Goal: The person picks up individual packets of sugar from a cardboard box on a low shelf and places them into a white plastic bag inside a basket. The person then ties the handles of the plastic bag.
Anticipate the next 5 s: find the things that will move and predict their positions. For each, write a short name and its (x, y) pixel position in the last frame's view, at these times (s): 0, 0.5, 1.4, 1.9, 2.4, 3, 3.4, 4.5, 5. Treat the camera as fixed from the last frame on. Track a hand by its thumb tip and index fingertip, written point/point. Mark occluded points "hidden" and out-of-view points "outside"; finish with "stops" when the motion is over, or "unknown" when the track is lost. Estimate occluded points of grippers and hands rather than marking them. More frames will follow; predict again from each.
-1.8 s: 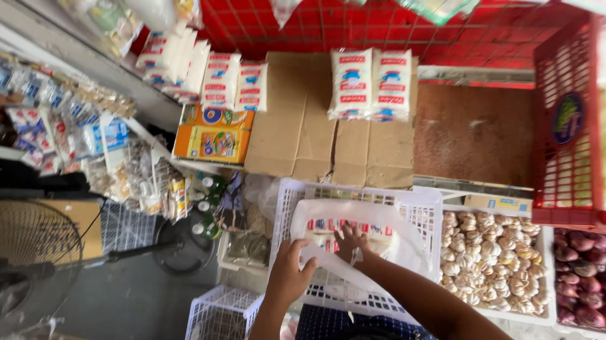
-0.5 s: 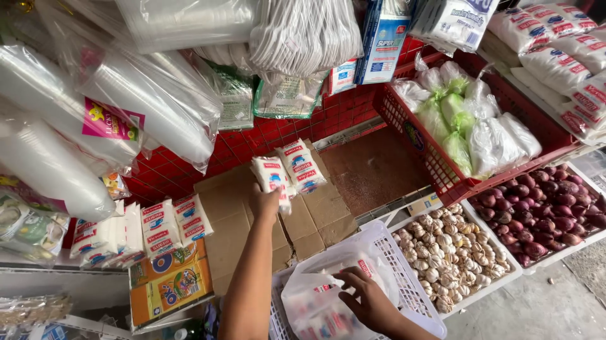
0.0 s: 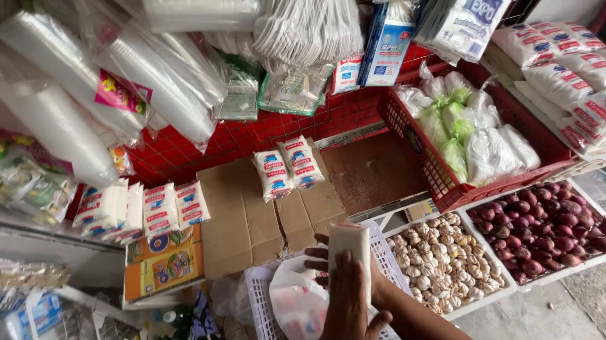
white Victoria sugar packet: (349, 260) (337, 296) (339, 305) (344, 270) (355, 293) (345, 287) (311, 302) (296, 304) (306, 290)
white plastic bag: (303, 297) (303, 297) (303, 297) (303, 297) (332, 302) (330, 296) (317, 294) (308, 286) (318, 287)
left hand: (388, 312)/(355, 264) (305, 225)/(299, 218) (329, 302)/(341, 263) (341, 266)/(332, 263) (346, 312)/(338, 296) (302, 316)/(295, 320) (276, 327)/(281, 322) (280, 319)/(282, 316) (267, 300)/(263, 299)
right hand: (350, 231)/(316, 236) (333, 257)/(320, 287) (335, 245)/(327, 219) (359, 259)/(336, 261) (359, 281)/(351, 297) (350, 276)/(346, 286) (309, 293)/(309, 300) (294, 312)/(292, 311) (305, 295)/(313, 290)

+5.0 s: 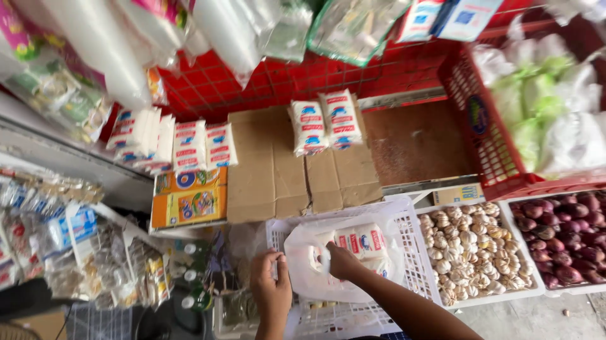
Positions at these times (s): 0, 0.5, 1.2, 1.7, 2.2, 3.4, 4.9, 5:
white Victoria sugar packet: (322, 253) (308, 262) stops
white Victoria sugar packet: (309, 127) (313, 123) (312, 121) (381, 217) (402, 244) (396, 252) (370, 215) (370, 216)
white plastic bag: (343, 257) (357, 250) (355, 240) (370, 270) (370, 270) (370, 270) (370, 270) (373, 266)
left hand: (285, 258)/(282, 256) (321, 142)/(305, 134) (320, 132)/(305, 127) (384, 233)/(366, 206) (433, 264)/(431, 213) (409, 216)/(405, 176) (358, 228)/(356, 226) (355, 242)/(353, 235)
right hand: (320, 258)/(328, 254) (365, 249)/(365, 240) (368, 244)/(365, 243) (418, 208)/(374, 203) (429, 227)/(378, 219) (405, 222)/(366, 224) (371, 225)/(372, 218) (369, 228)/(372, 219)

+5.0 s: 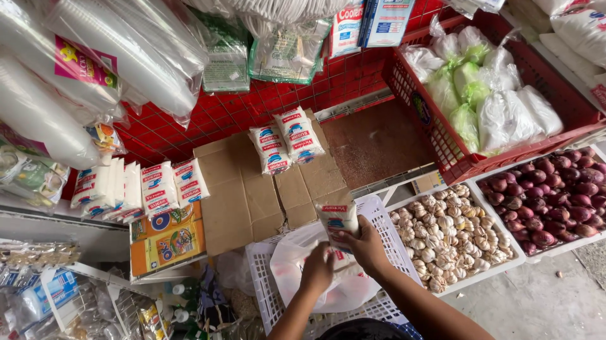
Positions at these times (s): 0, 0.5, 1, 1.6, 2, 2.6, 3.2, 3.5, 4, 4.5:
white Victoria sugar packet: (338, 222) (328, 256) (316, 277) (312, 275) (311, 275) (311, 272) (311, 267) (320, 260) stops
white plastic bag: (322, 272) (325, 267) (313, 262) (314, 268) (317, 269) (320, 272) (325, 272) (328, 268) (340, 252) (324, 268)
left hand: (330, 250)/(327, 243) (313, 312)/(313, 314) (307, 317)/(295, 312) (311, 322)/(289, 306) (312, 322)/(289, 307) (314, 318)/(290, 302) (318, 305)/(295, 281) (309, 212)/(295, 204) (314, 129)/(286, 134) (317, 141)/(298, 134)
right hand: (338, 233)/(341, 224) (331, 262)/(333, 254) (318, 276)/(321, 274) (317, 273)/(322, 261) (317, 271)/(322, 260) (315, 294)/(302, 271) (312, 295)/(306, 277) (325, 259)/(325, 256) (343, 237)/(349, 248) (345, 220)/(347, 213)

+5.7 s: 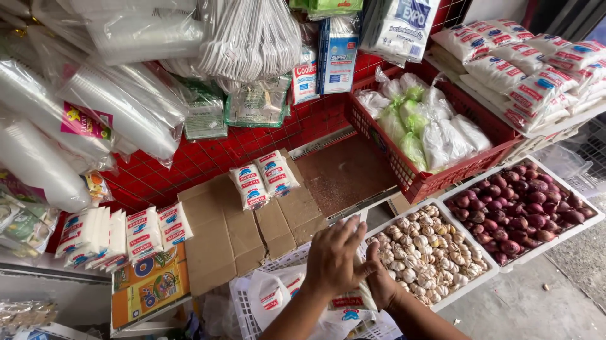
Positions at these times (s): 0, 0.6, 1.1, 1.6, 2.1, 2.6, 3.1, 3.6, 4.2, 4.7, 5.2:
white Victoria sugar packet: (363, 279) (340, 264) (343, 270) (338, 269) (303, 267) (333, 296) (280, 323) (310, 302) (324, 291) stops
white plastic bag: (298, 302) (298, 302) (298, 302) (298, 302) (310, 301) (310, 297) (305, 295) (304, 294) (304, 284) (299, 279) (305, 279)
left hand: (376, 265)/(360, 222) (323, 259)/(339, 248) (346, 275)/(325, 230) (304, 239)/(298, 231) (305, 283)/(296, 271) (324, 300)/(328, 294) outside (306, 299)/(305, 297) (337, 310)/(311, 273) (331, 313)/(317, 272) (268, 215)/(258, 213)
right hand: (377, 245)/(351, 241) (350, 242)/(336, 250) (346, 242)/(316, 237) (348, 240)/(328, 254) (329, 273)/(334, 248) (343, 258)/(345, 252) (336, 275)/(335, 261) (338, 280)/(335, 264) (339, 265)/(331, 259) (336, 263)/(329, 255) (335, 258)/(340, 246)

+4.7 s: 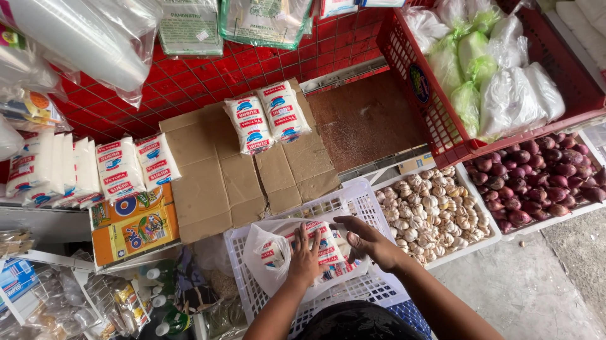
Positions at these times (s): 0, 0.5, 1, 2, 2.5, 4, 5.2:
white Victoria sugar packet: (249, 125) (249, 125) (249, 121) (337, 208) (337, 223) (358, 279) (305, 231)
white plastic bag: (305, 253) (313, 257) (313, 246) (304, 305) (304, 305) (304, 305) (314, 288)
left hand: (329, 267)/(318, 227) (268, 167)/(257, 163) (263, 134)/(246, 138) (337, 235)/(324, 223) (391, 258)/(368, 206) (365, 235)/(347, 206) (310, 241)/(303, 225)
right hand: (347, 234)/(337, 220) (345, 227)/(350, 211) (342, 225)/(339, 217) (374, 190)/(332, 194) (389, 201)/(332, 207) (339, 241)/(316, 239) (348, 219)/(355, 209)

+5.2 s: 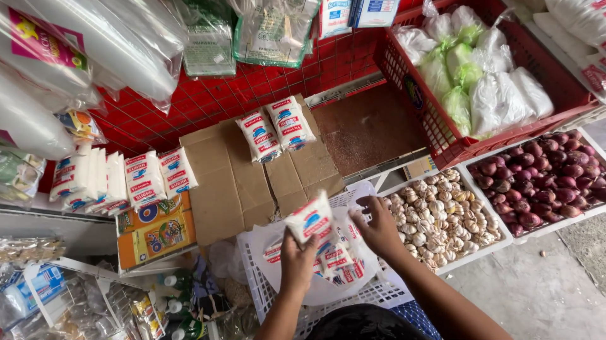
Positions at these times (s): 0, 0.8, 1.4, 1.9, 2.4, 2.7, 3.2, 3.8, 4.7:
white Victoria sugar packet: (312, 223) (346, 255) (351, 252) (344, 254) (343, 252) (343, 251) (348, 238) (348, 238) hidden
white Victoria sugar packet: (259, 135) (259, 135) (259, 135) (259, 135) (259, 135) (259, 135) (259, 135) (262, 133) (359, 203)
white plastic bag: (317, 260) (315, 249) (310, 243) (311, 241) (314, 239) (314, 241) (319, 240) (319, 231) (312, 257)
left hand: (317, 235)/(311, 221) (332, 263)/(331, 256) (349, 239)/(342, 241) (345, 238)/(331, 238) (337, 271)/(331, 236) (335, 268)/(330, 238) (287, 181)/(284, 179) (274, 140)/(255, 148) (360, 226)/(330, 194)
right hand: (352, 213)/(360, 206) (371, 221)/(367, 226) (359, 233)/(355, 235) (354, 241)/(352, 242) (356, 241)/(353, 239) (358, 241)/(355, 239) (357, 223)/(358, 219) (343, 211)/(342, 216) (395, 188)/(354, 188)

